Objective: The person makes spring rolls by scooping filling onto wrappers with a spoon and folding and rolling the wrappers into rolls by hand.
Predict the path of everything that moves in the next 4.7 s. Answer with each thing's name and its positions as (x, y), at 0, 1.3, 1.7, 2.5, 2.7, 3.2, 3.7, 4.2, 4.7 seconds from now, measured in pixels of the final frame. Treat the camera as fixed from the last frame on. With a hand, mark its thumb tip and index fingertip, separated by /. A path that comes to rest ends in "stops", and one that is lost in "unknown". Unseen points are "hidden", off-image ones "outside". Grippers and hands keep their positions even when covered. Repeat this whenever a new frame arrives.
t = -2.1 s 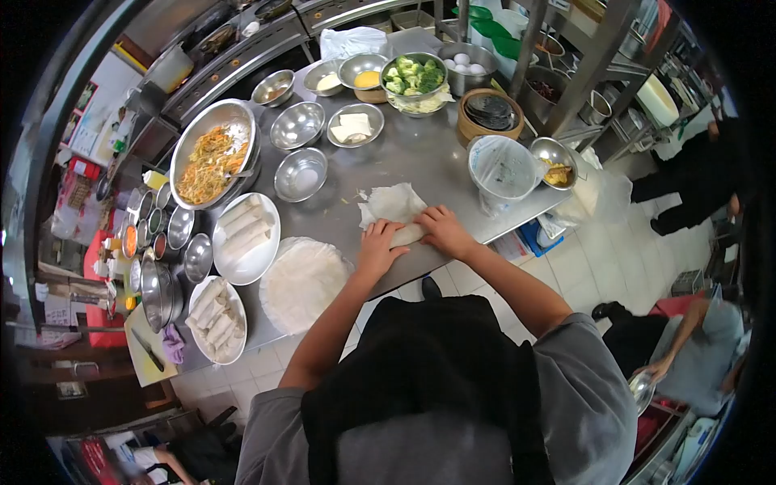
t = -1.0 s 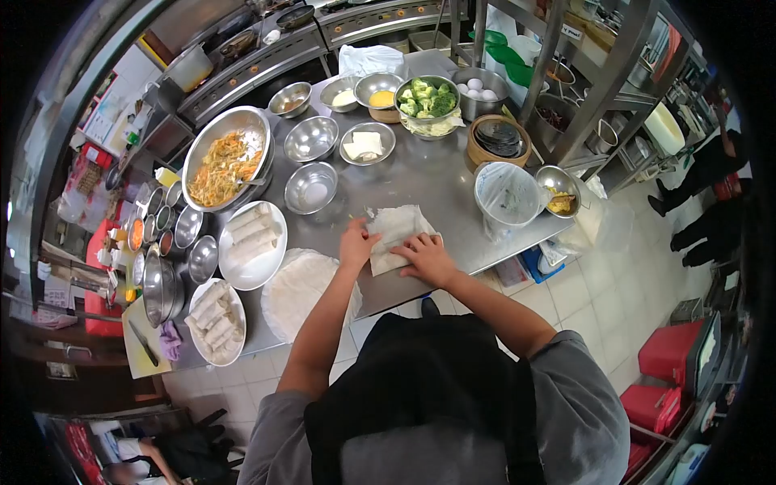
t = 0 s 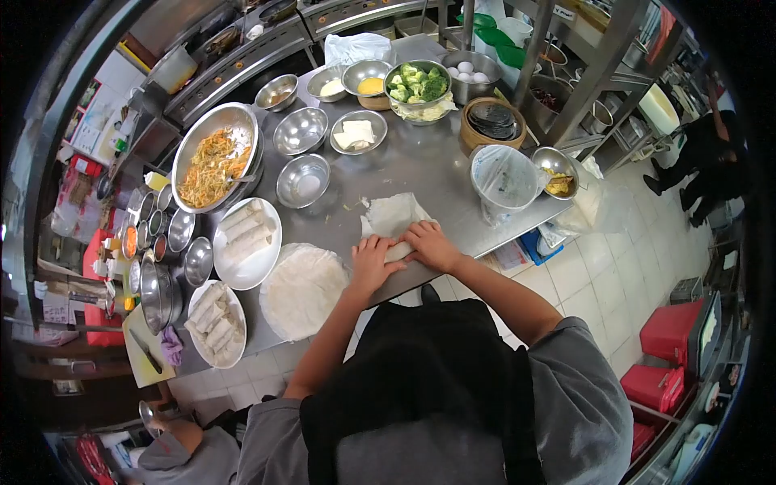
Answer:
freshly wrapped spring roll: (398, 250) (413, 245) (418, 243) (419, 244) (413, 247) (403, 250) (401, 245) (409, 236) (407, 235)
left hand: (399, 259)/(393, 243) (416, 237)/(414, 223) (429, 253)/(419, 232) (428, 256)/(420, 235) (413, 263)/(403, 243) (391, 271)/(379, 252) (384, 263)/(376, 250) (418, 251)/(413, 226) (413, 244)/(409, 225)
right hand: (407, 260)/(402, 241) (423, 258)/(423, 234) (430, 250)/(424, 231) (433, 252)/(427, 234) (433, 252)/(428, 233) (432, 251)/(427, 233) (430, 246)/(430, 230) (428, 240)/(424, 227) (422, 242)/(419, 226)

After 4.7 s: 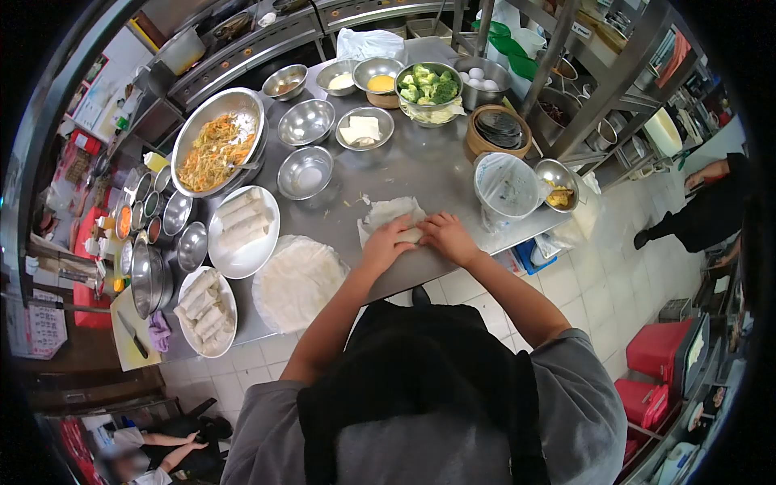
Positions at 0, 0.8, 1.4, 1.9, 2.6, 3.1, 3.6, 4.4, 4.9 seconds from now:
left hand: (413, 244)/(410, 225) (378, 250)/(380, 233) (378, 257)/(383, 236) (373, 255)/(381, 233) (371, 255)/(382, 232) (374, 256)/(383, 234) (380, 255)/(382, 234) (409, 247)/(405, 225) (404, 249)/(404, 226)
right hand: (422, 243)/(419, 228) (342, 191)/(330, 191) (335, 185)/(320, 187) (382, 219)/(364, 224) (311, 167)/(304, 173) (404, 202)/(379, 209) (330, 172)/(326, 173) (426, 208)/(400, 207) (317, 175)/(309, 178)

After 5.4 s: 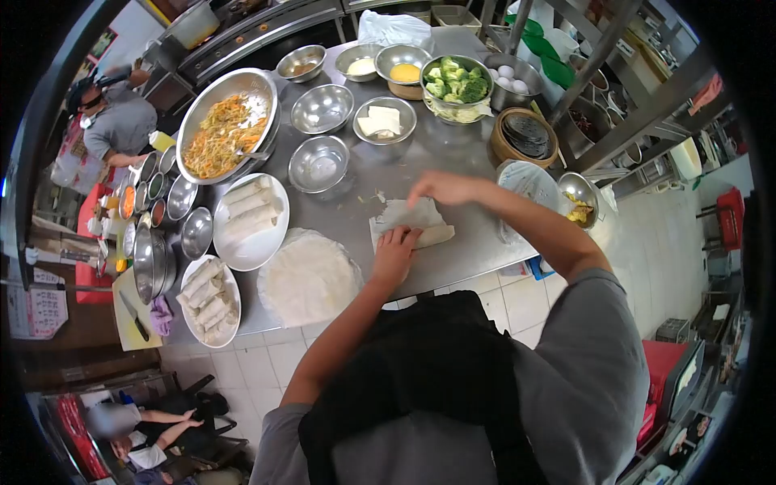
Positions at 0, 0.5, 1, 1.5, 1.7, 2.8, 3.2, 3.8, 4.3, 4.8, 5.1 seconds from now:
freshly wrapped spring roll: (421, 236) (422, 237) (420, 239) (417, 240) (420, 240) (413, 230) (405, 228) (406, 216) (405, 203) (402, 191) (363, 188)
left hand: (416, 253)/(419, 230) (415, 253)/(420, 231) (413, 255)/(413, 234) (411, 251)/(409, 229) (424, 256)/(421, 232) (405, 242)/(403, 223) (399, 228)/(400, 218) (403, 226)/(404, 206) (398, 214)/(400, 194) (382, 208)/(379, 182) (324, 184)/(333, 177)
right hand: (420, 198)/(403, 207) (452, 207)/(423, 205) (384, 217)/(375, 211) (430, 251)/(424, 229) (433, 251)/(427, 231) (433, 236)/(428, 216) (425, 235)/(412, 216) (424, 223)/(411, 203) (423, 208)/(411, 187) (422, 190)/(415, 175) (394, 169)/(387, 175)

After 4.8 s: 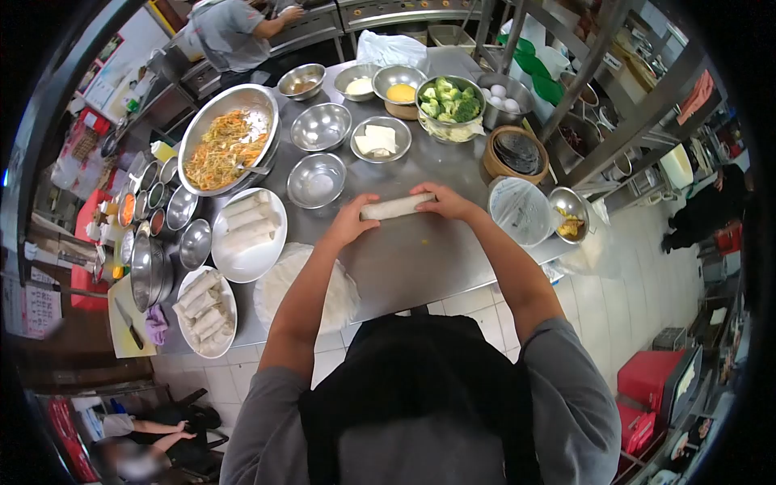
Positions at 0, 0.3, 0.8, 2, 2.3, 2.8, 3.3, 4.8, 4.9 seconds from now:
freshly wrapped spring roll: (396, 207) (360, 202) (256, 270) (191, 293) (182, 296) stops
left hand: (377, 224)/(375, 198) (323, 199)/(330, 193) (220, 262)/(227, 247) (174, 301)/(160, 296) (234, 248)/(228, 234) (250, 243)/(237, 226) (240, 245)/(232, 233) (238, 242)/(232, 231) (236, 239)/(232, 231)
right hand: (416, 206)/(409, 192) (390, 186)/(382, 191) (283, 261)/(280, 264) (212, 289)/(211, 271) (306, 264)/(301, 253) (380, 263)/(377, 252) (260, 231)/(266, 205) (253, 240)/(258, 221) (251, 235)/(257, 221)

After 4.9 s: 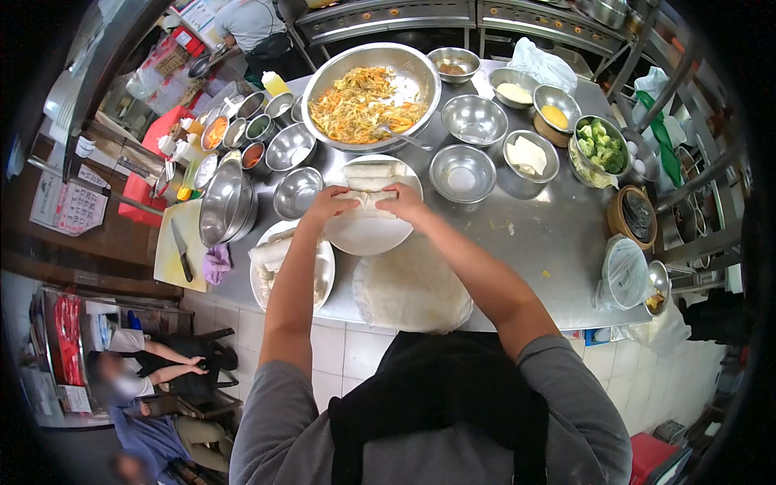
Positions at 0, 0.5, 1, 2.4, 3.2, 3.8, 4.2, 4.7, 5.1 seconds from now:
torn spring roll: (365, 199) (360, 196) (405, 208) (515, 256) stops
pale spring roll: hidden hidden hidden (380, 213) (372, 211) (371, 214) (370, 229) stops
left hand: (358, 204)/(349, 193) (353, 186)/(352, 187) (390, 208)/(389, 199) (386, 226)/(388, 208) (354, 224)/(356, 205) (356, 225)/(356, 204) (352, 242)/(355, 225) (349, 176)/(338, 161) (354, 174)/(347, 162)
right hand: (376, 206)/(383, 193) (373, 190)/(376, 190) (427, 213)/(424, 198) (541, 274)/(547, 259) (390, 222)/(392, 202) (386, 225)/(388, 209) (386, 242)/(388, 223) (386, 181)/(392, 164) (383, 180)/(388, 165)

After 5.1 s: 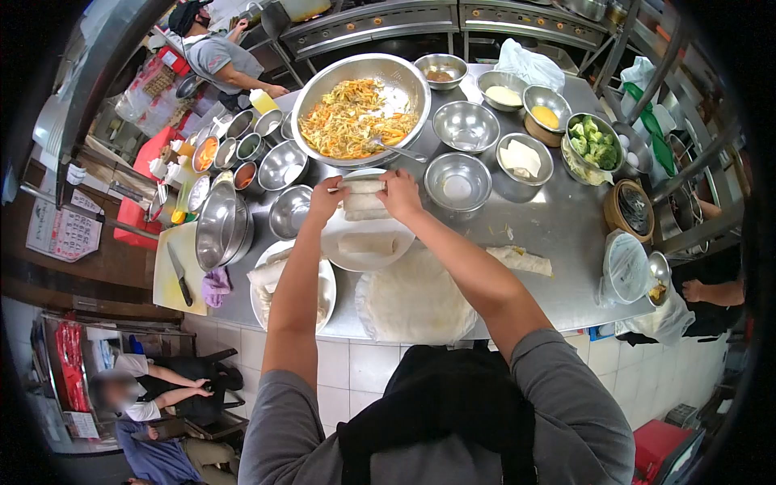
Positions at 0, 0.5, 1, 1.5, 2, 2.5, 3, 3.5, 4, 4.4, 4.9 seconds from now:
pale spring roll: (363, 186) (361, 187) (356, 187) (348, 186) (365, 227) stops
left hand: (349, 189)/(341, 178) (349, 190)/(343, 182) (346, 191)/(341, 181) (336, 191)/(332, 175) (346, 231)/(340, 220) (347, 258)/(342, 240) (349, 258)/(344, 239) (353, 258)/(346, 240) (349, 254)/(341, 237) (361, 214)/(357, 188) (360, 215)/(358, 190)
right hand: (378, 194)/(382, 178) (378, 194)/(379, 181) (376, 193)/(373, 180) (368, 195)/(360, 183) (384, 229)/(385, 221) (385, 255)/(390, 237) (389, 252)/(387, 240) (388, 253)/(388, 240) (384, 258)/(387, 244) (382, 210)/(381, 188) (385, 213)/(380, 192)

